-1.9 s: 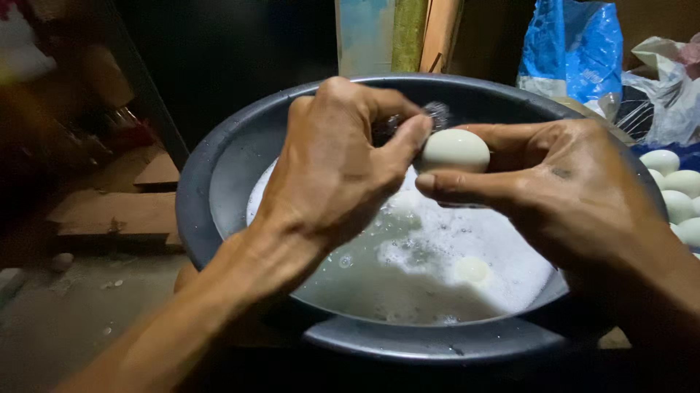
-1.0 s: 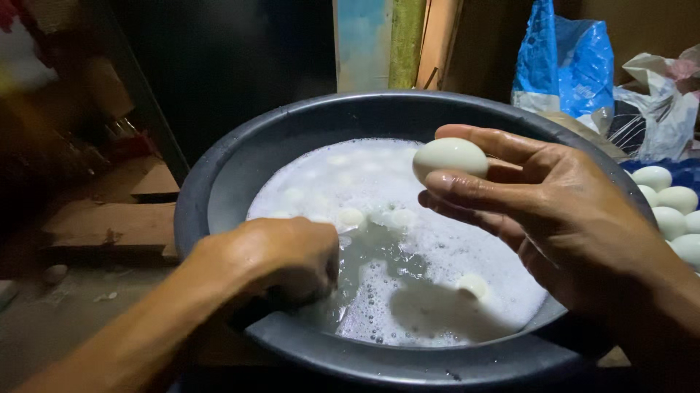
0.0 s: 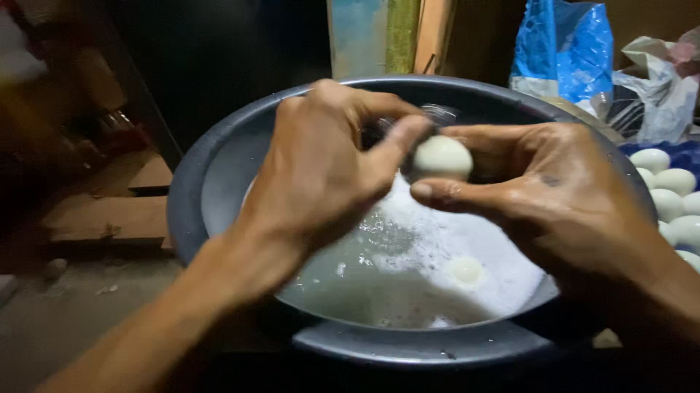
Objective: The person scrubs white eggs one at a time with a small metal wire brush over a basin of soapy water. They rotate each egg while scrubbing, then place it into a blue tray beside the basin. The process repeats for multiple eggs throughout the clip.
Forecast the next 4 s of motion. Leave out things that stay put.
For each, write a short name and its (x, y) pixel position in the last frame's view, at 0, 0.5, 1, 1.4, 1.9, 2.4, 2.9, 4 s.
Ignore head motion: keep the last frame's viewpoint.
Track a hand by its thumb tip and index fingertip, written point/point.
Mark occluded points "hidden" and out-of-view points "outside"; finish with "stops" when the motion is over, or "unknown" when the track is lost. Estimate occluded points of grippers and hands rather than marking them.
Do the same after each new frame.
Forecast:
metal wire scrubber: (416, 126) (427, 119) (322, 272) (388, 118) (471, 126) (487, 146) (428, 122) (496, 156)
white egg: (441, 159) (451, 158) (462, 135) (448, 148) (469, 162) (457, 160) (444, 158) hidden
left hand: (454, 117)/(456, 111) (420, 133)/(425, 132) (349, 255)/(341, 258) (396, 137)/(402, 135) (473, 108)/(484, 110) (481, 128)/(497, 122) (406, 149)/(414, 144) (468, 143)/(484, 136)
right hand: (444, 196)/(451, 161) (450, 194)/(446, 158) (451, 167)/(447, 117) (448, 187)/(451, 146) (453, 195)/(452, 164) (440, 185)/(445, 158) (449, 189)/(443, 155) (441, 192)/(442, 163)

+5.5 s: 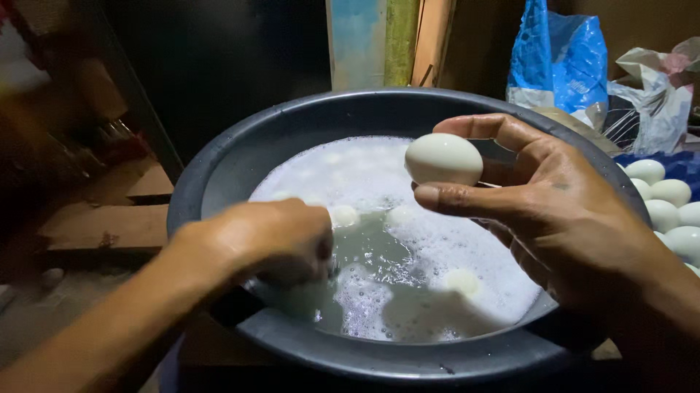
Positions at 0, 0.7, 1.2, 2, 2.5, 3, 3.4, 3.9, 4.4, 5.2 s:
metal wire scrubber: (312, 267) (420, 155) (485, 179) (414, 147) (464, 159) (465, 175) (367, 215) (371, 168) (442, 158) (352, 212)
white egg: (443, 160) (433, 192) (433, 188) (433, 182) (454, 193) (440, 185) (429, 180) (434, 179) (450, 189) (429, 180)
left hand: (327, 268)/(317, 266) (456, 154)/(452, 153) (498, 170)/(486, 181) (409, 165)/(409, 167) (447, 162)/(445, 167) (461, 183)/(466, 175) (366, 220)/(353, 228) (371, 175)/(372, 174) (446, 159)/(449, 163) (347, 225)/(354, 215)
right hand: (436, 196)/(432, 143) (426, 225)/(439, 196) (425, 230)/(446, 202) (432, 214)/(440, 183) (423, 222)/(434, 195) (431, 224)/(434, 190) (431, 213)/(430, 172) (433, 216)/(438, 170) (434, 217)/(441, 180) (418, 216)/(428, 192)

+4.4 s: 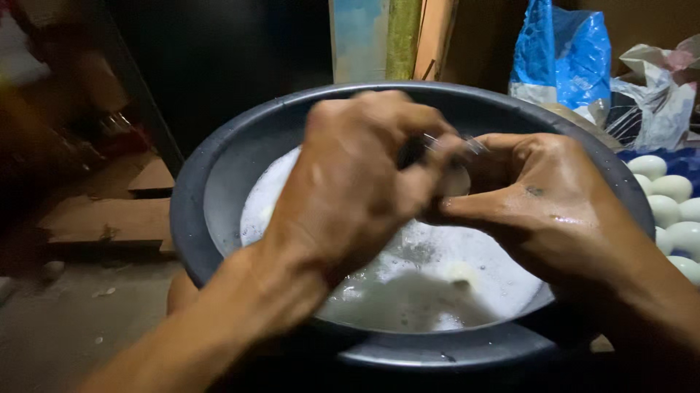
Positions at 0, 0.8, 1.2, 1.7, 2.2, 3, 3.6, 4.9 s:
metal wire scrubber: (448, 147) (356, 204) (415, 141) (440, 145) (309, 274) (482, 171) (449, 145) (416, 140)
white egg: (454, 180) (433, 171) (439, 182) (448, 188) (444, 157) (453, 172) (459, 184) (436, 173)
left hand: (453, 148)/(455, 152) (350, 216)/(357, 206) (448, 143)/(453, 133) (457, 145)/(463, 142) (337, 289)/(336, 285) (503, 160)/(504, 138) (471, 146)/(476, 137) (429, 154)/(434, 140)
right hand: (438, 208)/(445, 171) (422, 207)/(432, 183) (432, 216)/(430, 186) (435, 221)/(440, 191) (428, 185)/(430, 162) (424, 201)/(430, 188) (427, 207)/(430, 192) (439, 196)/(426, 160)

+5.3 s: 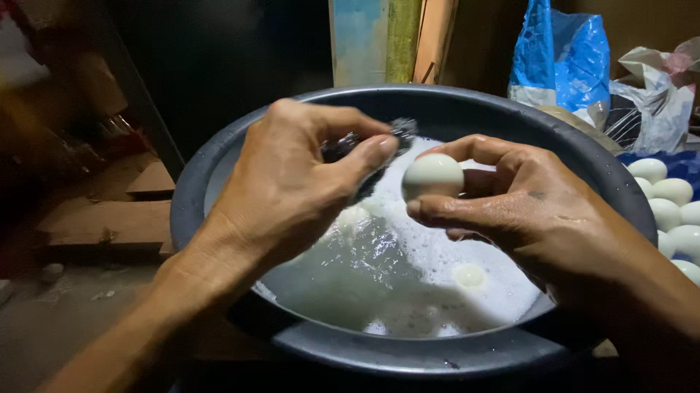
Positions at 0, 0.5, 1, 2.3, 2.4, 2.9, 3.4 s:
metal wire scrubber: (374, 147) (483, 179) (346, 180) (303, 141) (293, 136) (286, 139) (448, 162)
white egg: (433, 179) (426, 208) (419, 236) hidden hidden hidden hidden
left hand: (386, 148)/(390, 143) (494, 159)/(497, 145) (353, 186)/(352, 182) (315, 137)/(319, 139) (303, 129)/(309, 130) (297, 124)/(304, 127) (412, 160)/(428, 151)
right hand: (429, 207)/(425, 175) (435, 219)/(432, 182) (401, 259)/(408, 227) (431, 178)/(417, 142) (387, 212)/(372, 180) (354, 234)/(333, 210) (412, 204)/(397, 173)

